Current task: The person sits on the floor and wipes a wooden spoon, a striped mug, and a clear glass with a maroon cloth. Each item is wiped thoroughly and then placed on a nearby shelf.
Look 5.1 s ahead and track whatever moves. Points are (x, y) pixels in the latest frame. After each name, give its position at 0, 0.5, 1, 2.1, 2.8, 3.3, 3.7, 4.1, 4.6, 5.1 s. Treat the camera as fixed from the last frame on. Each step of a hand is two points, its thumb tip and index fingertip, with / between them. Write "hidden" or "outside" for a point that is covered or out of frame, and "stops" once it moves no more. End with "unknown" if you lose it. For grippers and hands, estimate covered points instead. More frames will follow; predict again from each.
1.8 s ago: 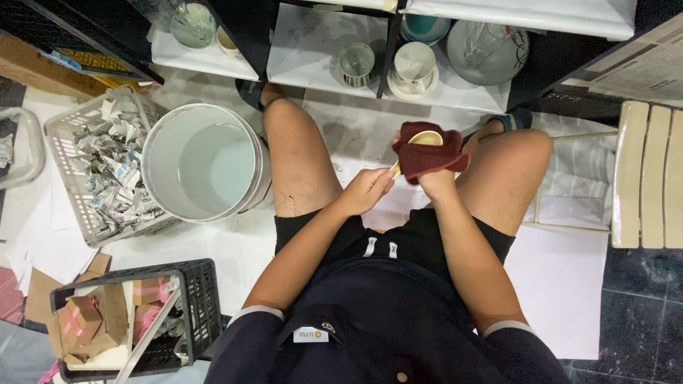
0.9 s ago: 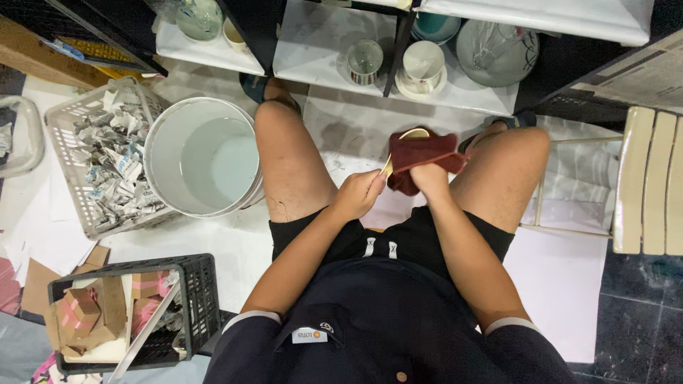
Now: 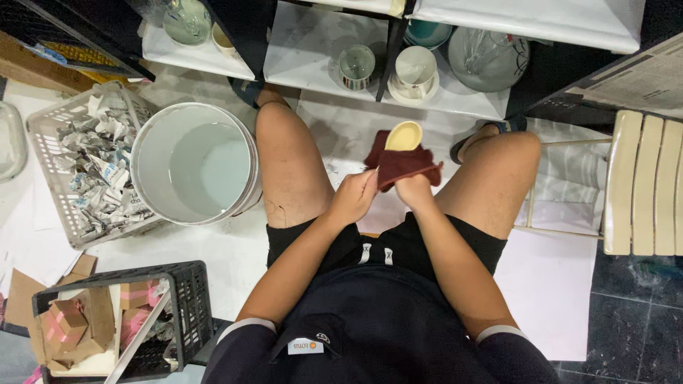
wooden spoon: (399, 144) (404, 165) (405, 176) (398, 154) (391, 145) (397, 153) (394, 151) (409, 158) (397, 145) (401, 142)
maroon cloth: (403, 164) (429, 153) (426, 158) (406, 165) (431, 148) (437, 154) (416, 162) (452, 138) (414, 159) (418, 152)
left hand: (376, 176)/(378, 183) (383, 174)/(387, 195) (392, 194)/(386, 193) (393, 185)/(397, 196) (386, 178)/(382, 193) (388, 175)/(384, 190) (391, 178)/(390, 186) (398, 180)/(390, 198) (382, 174)/(376, 187) (380, 186)/(385, 182)
right hand: (396, 167)/(391, 163) (435, 140)/(427, 131) (430, 150)/(427, 143) (396, 165)/(400, 167) (415, 156)/(419, 153) (444, 155)/(442, 157) (407, 173)/(405, 167) (440, 138)/(442, 129) (414, 143)/(413, 128) (418, 137)/(413, 133)

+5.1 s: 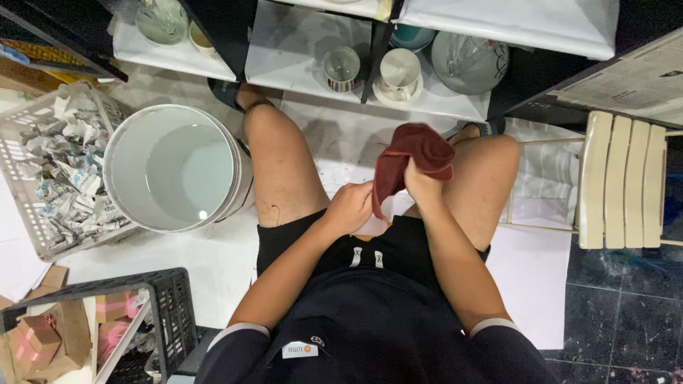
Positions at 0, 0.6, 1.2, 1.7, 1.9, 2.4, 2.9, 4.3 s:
wooden spoon: (396, 149) (397, 148) (396, 159) (401, 181) (387, 154) (364, 153) (384, 177) (384, 151)
maroon cloth: (414, 159) (405, 162) (433, 155) (436, 164) (410, 160) (383, 175) (415, 142) (420, 148)
left hand: (377, 194)/(382, 190) (371, 192)/(377, 190) (382, 187)/(385, 195) (393, 199)/(384, 202) (368, 188)/(366, 195) (366, 187)/(366, 192) (382, 191)/(366, 213) (372, 182)/(361, 201)
right hand: (414, 145)/(409, 140) (402, 154)/(387, 153) (422, 159)/(417, 153) (419, 147)/(424, 134) (399, 149)/(401, 132) (356, 182)/(354, 175) (388, 154)/(384, 147) (388, 168)/(393, 154)

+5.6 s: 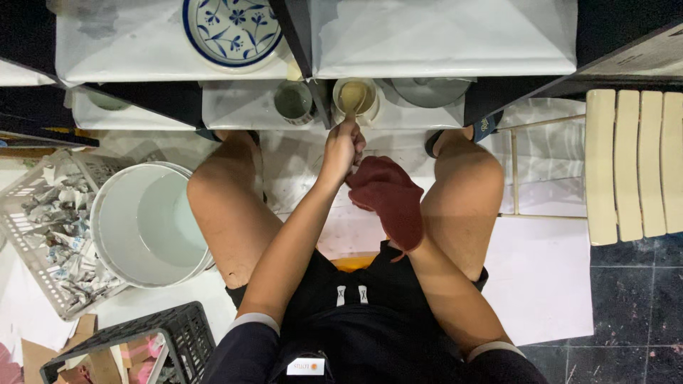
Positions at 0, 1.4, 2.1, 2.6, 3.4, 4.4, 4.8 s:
wooden spoon: (351, 105) (376, 86) stops
maroon cloth: (386, 196) (349, 198) (265, 302) (287, 286) (400, 271) (388, 210) (414, 200)
striped mug: (293, 102) (272, 114) (116, 250) (137, 258) (365, 261) (365, 203) (379, 196)
left hand: (348, 117)/(356, 139) (298, 128)/(251, 100) (123, 251)/(101, 229) (168, 267)/(126, 240) (371, 260)/(380, 248) (354, 184)/(361, 193) (366, 222)/(371, 181)
right hand: (350, 206)/(353, 200) (335, 219)/(331, 183) (256, 323)/(230, 284) (281, 306)/(244, 276) (388, 274)/(372, 262) (379, 221)/(360, 200) (394, 185)/(384, 178)

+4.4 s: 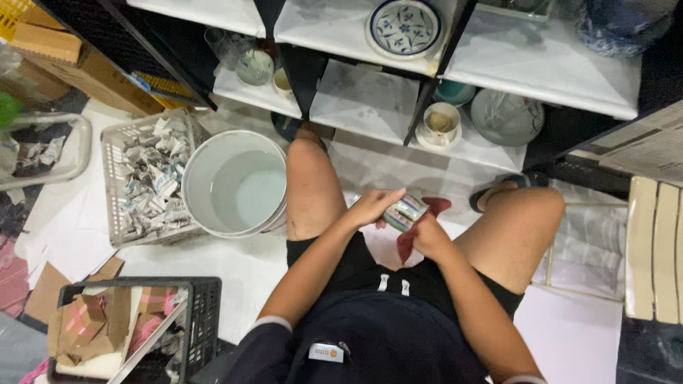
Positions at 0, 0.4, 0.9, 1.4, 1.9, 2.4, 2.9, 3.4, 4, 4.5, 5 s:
maroon cloth: (419, 226) (440, 230) (416, 231) (460, 204) (372, 198) (410, 216) (424, 221) (418, 217) (413, 226) (412, 237) (415, 230)
striped mug: (403, 211) (416, 209) (405, 211) (377, 174) (390, 186) (403, 197) (407, 199) (406, 195) (404, 204) (397, 212) (403, 205)
left hand: (401, 189)/(401, 205) (407, 215)/(416, 189) (401, 201)/(404, 201) (352, 164)/(382, 176) (397, 214)/(396, 194) (400, 190)/(400, 193) (401, 220)/(413, 182) (379, 168)/(397, 176) (392, 185)/(395, 196) (385, 217)/(402, 193) (384, 185)/(390, 186)
right hand: (409, 235)/(398, 211) (427, 212)/(418, 207) (416, 238)/(402, 228) (476, 200)/(460, 179) (410, 204)/(388, 183) (410, 224)/(402, 209) (417, 206)/(407, 198) (405, 219)/(399, 205) (404, 235)/(394, 223) (408, 221)/(399, 211) (403, 237)/(390, 229)

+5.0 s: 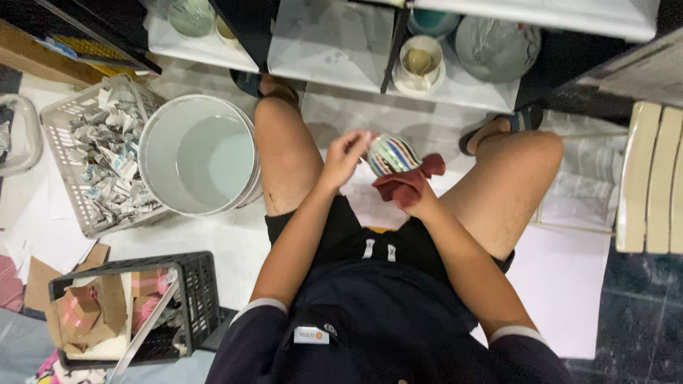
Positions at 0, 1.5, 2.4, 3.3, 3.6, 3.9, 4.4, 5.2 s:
maroon cloth: (407, 183) (432, 148) (398, 196) (380, 185) (381, 198) (385, 183) (382, 185) (444, 142)
striped mug: (392, 157) (371, 148) (377, 173) (376, 156) (376, 160) (384, 155) (376, 156) (351, 137)
left hand: (368, 138)/(376, 138) (355, 141)/(367, 135) (379, 181)/(377, 150) (372, 145)/(379, 131) (370, 161)/(380, 133) (361, 145)/(379, 125) (375, 151)/(374, 129) (321, 125)/(354, 127)
right hand: (394, 192)/(379, 186) (413, 151)/(408, 148) (383, 192)/(374, 173) (373, 161)/(363, 158) (380, 167)/(370, 154) (379, 159)/(370, 156) (372, 172)/(369, 156) (472, 128)/(454, 107)

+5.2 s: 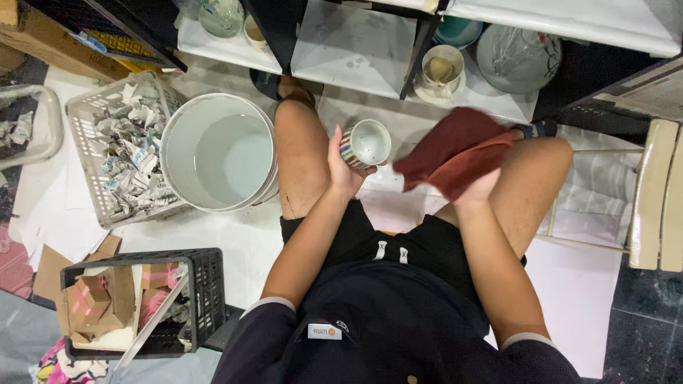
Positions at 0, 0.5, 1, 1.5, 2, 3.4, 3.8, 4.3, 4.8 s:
maroon cloth: (457, 153) (377, 173) (403, 168) (418, 140) (394, 152) (424, 215) (442, 184) (432, 186) (421, 201)
striped mug: (365, 144) (381, 146) (398, 149) (415, 152) hidden (409, 185) (410, 181) (405, 181) (400, 179)
left hand: (337, 131)/(369, 134) (379, 150)/(396, 158) (403, 173)/(406, 158) (413, 171)/(407, 135) (386, 156)/(388, 158) (406, 194)/(412, 163) (389, 168)/(398, 169) (399, 189)/(405, 160) (389, 198)/(398, 150)
right hand: (486, 140)/(468, 119) (389, 186)/(401, 146) (424, 154)/(420, 140) (453, 120)/(415, 124) (428, 151)/(403, 128) (412, 188)/(402, 189) (416, 203)/(401, 182) (406, 203)/(393, 186) (399, 191)/(393, 188)

